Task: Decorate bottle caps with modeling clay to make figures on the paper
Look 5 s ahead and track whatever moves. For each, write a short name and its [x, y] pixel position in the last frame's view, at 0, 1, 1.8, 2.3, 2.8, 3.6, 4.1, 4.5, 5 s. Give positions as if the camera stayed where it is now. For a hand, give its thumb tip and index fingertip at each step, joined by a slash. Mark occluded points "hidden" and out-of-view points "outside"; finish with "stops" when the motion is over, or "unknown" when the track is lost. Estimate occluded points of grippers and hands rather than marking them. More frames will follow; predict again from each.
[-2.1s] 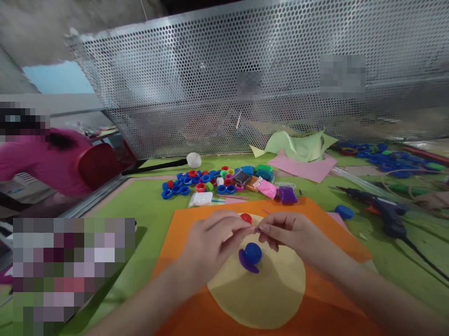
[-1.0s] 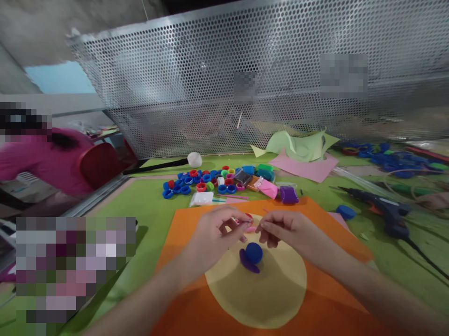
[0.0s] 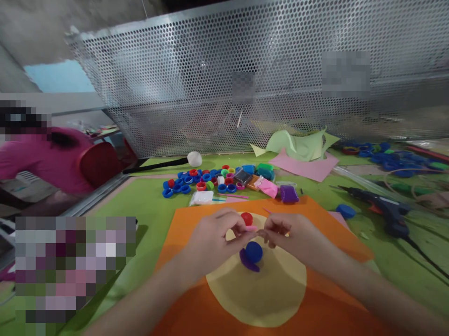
blue bottle cap with purple clay snail body: [252, 255] [252, 255] [252, 255] [252, 255] [252, 255] [252, 255] [252, 254] [257, 225] [260, 233]
thin pink clay tool: [267, 213] [269, 214] [269, 213] [271, 213] [271, 214] [277, 218] [268, 210] stops
left hand: [250, 231]/[241, 238] [250, 230]/[257, 232] [251, 227]/[250, 233] [250, 225]/[253, 230] [243, 225]/[244, 230] [241, 228]/[241, 234] [241, 226]/[239, 232] [243, 214]/[241, 219] [255, 220]/[257, 222]
right hand: [258, 230]/[268, 242] [269, 224]/[271, 236] [272, 230]/[276, 239] [274, 231]/[274, 239] [278, 230]/[282, 241] [286, 239]/[294, 246] [257, 257]/[256, 249] [268, 231]/[260, 217] [270, 244]/[269, 226]

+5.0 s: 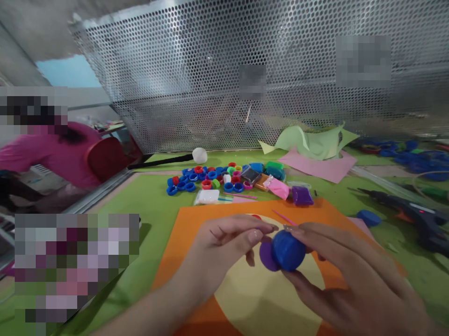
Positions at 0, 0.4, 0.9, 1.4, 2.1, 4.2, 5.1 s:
blue bottle cap with purple clay snail body: [283, 251] [284, 252] [286, 246] [287, 243] [281, 246] [319, 199] [269, 222]
left hand: [273, 232]/[274, 232] [269, 234]/[276, 236] [266, 239]/[269, 214] [267, 243]/[258, 203] [263, 234]/[259, 207] unknown
right hand: [289, 259]/[290, 238] [289, 258]/[289, 239] [291, 254]/[290, 236] [288, 251]/[293, 232] [283, 253]/[284, 234] [311, 205]/[311, 184] [269, 223]/[267, 213]

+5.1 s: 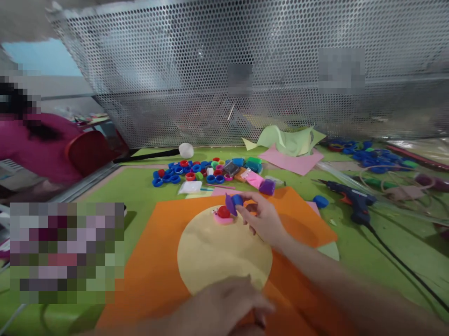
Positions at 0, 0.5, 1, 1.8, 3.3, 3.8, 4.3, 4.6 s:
blue bottle cap with purple clay snail body: [234, 203] [234, 197] [232, 199] [232, 219] [235, 217] [236, 217] [229, 217] [227, 220]
right hand: [236, 205]/[238, 198] [236, 201]/[236, 194] [235, 201]/[235, 196] [239, 224]/[237, 210] [247, 228]/[239, 209] [249, 226]/[237, 211] [242, 222]/[236, 213] [241, 224]/[233, 218]

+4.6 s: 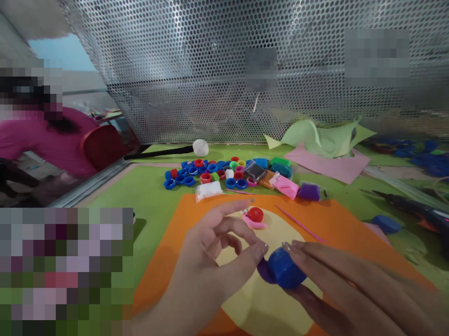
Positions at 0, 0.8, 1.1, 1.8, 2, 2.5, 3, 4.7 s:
blue bottle cap with purple clay snail body: [283, 267] [288, 260] [288, 261] [287, 258] [285, 258] [293, 249] [274, 234] [268, 229]
dark blue hot glue gun: [425, 214] [425, 214] [425, 214] [425, 214] [425, 214] [425, 214] [425, 214] outside
tiny purple clay antenna: hidden [268, 245] [267, 247] [276, 230] [278, 226] [283, 215] hidden hidden
tiny purple clay antenna: hidden [262, 249] hidden hidden hidden [277, 220] hidden hidden
left hand: [263, 241]/[251, 205] [258, 236]/[249, 204] [261, 235]/[254, 209] [268, 242]/[252, 208] [259, 232]/[245, 205] [280, 255]/[285, 225] [278, 248]/[277, 229] [274, 239]/[269, 225]
right hand: [310, 279]/[290, 260] [313, 272]/[295, 249] [309, 270]/[295, 249] [306, 268]/[292, 247] [302, 265]/[292, 245] [303, 251]/[295, 273] [301, 233]/[290, 243] outside

